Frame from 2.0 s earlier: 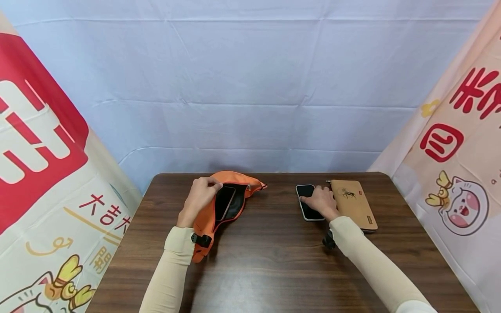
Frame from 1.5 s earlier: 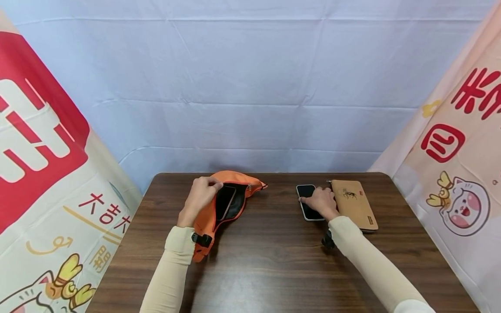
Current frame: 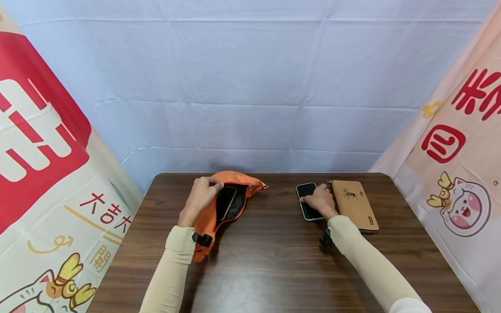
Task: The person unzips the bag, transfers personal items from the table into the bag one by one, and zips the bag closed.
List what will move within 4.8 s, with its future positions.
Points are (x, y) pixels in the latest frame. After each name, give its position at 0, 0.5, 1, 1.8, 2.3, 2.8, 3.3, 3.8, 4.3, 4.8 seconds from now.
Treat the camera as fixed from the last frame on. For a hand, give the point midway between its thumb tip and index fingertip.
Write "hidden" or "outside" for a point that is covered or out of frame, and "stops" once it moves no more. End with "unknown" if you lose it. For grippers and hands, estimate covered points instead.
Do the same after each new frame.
black smartphone with pale case: (310, 202) (310, 201) (309, 200) (308, 199) (306, 198) (305, 197) (303, 196) (300, 195) (297, 195) (295, 194)
right hand: (317, 193) (316, 193) (314, 190) (313, 189) (312, 189) (311, 187) (309, 185) (306, 183) (303, 183) (300, 182)

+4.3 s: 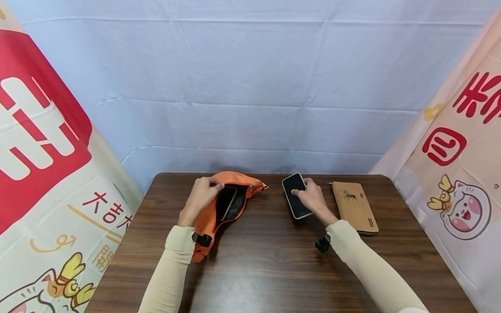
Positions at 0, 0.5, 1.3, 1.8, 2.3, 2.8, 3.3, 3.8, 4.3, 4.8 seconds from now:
black smartphone with pale case: (297, 196) (295, 195) (293, 195) (290, 194) (285, 194) (281, 194) (276, 194) (271, 195) (267, 197) (264, 199)
right hand: (303, 184) (301, 183) (298, 183) (295, 183) (291, 182) (286, 182) (281, 182) (276, 184) (271, 186) (267, 187)

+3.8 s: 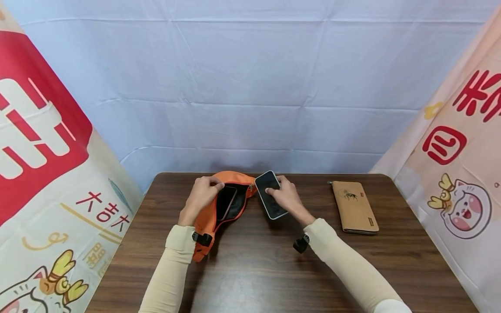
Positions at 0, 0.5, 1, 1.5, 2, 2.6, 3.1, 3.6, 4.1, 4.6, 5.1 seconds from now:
black smartphone with pale case: (272, 195) (267, 196) (264, 198) (261, 200) (256, 202) (253, 204) (249, 206) (247, 207) (245, 208) stops
right hand: (276, 183) (271, 185) (268, 187) (264, 189) (259, 190) (256, 192) (252, 194) (251, 195) (249, 197) stops

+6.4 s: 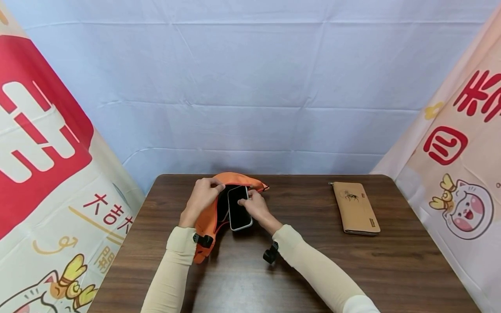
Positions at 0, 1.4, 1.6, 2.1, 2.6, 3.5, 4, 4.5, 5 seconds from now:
black smartphone with pale case: (240, 208) (235, 204) (234, 204) (232, 203) (230, 202) (228, 202) stops
right hand: (249, 197) (246, 195) (246, 195) (245, 194) (245, 194) (240, 194) stops

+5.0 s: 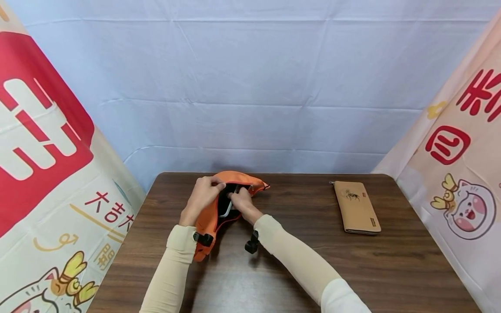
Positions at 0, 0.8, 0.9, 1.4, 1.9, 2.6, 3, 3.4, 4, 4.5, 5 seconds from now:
right hand: (237, 193) (234, 194) (234, 194) (233, 194) (232, 195) (233, 202) (233, 203) (234, 205) (235, 206) (239, 197) (239, 198)

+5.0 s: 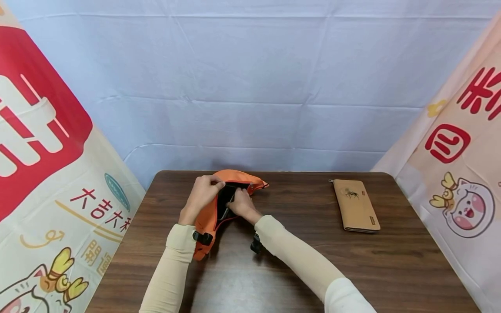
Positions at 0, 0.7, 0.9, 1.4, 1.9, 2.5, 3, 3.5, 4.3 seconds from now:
right hand: (238, 196) (239, 197) (240, 196) (243, 194) (251, 192) (264, 188) (270, 187) (277, 185) (291, 182)

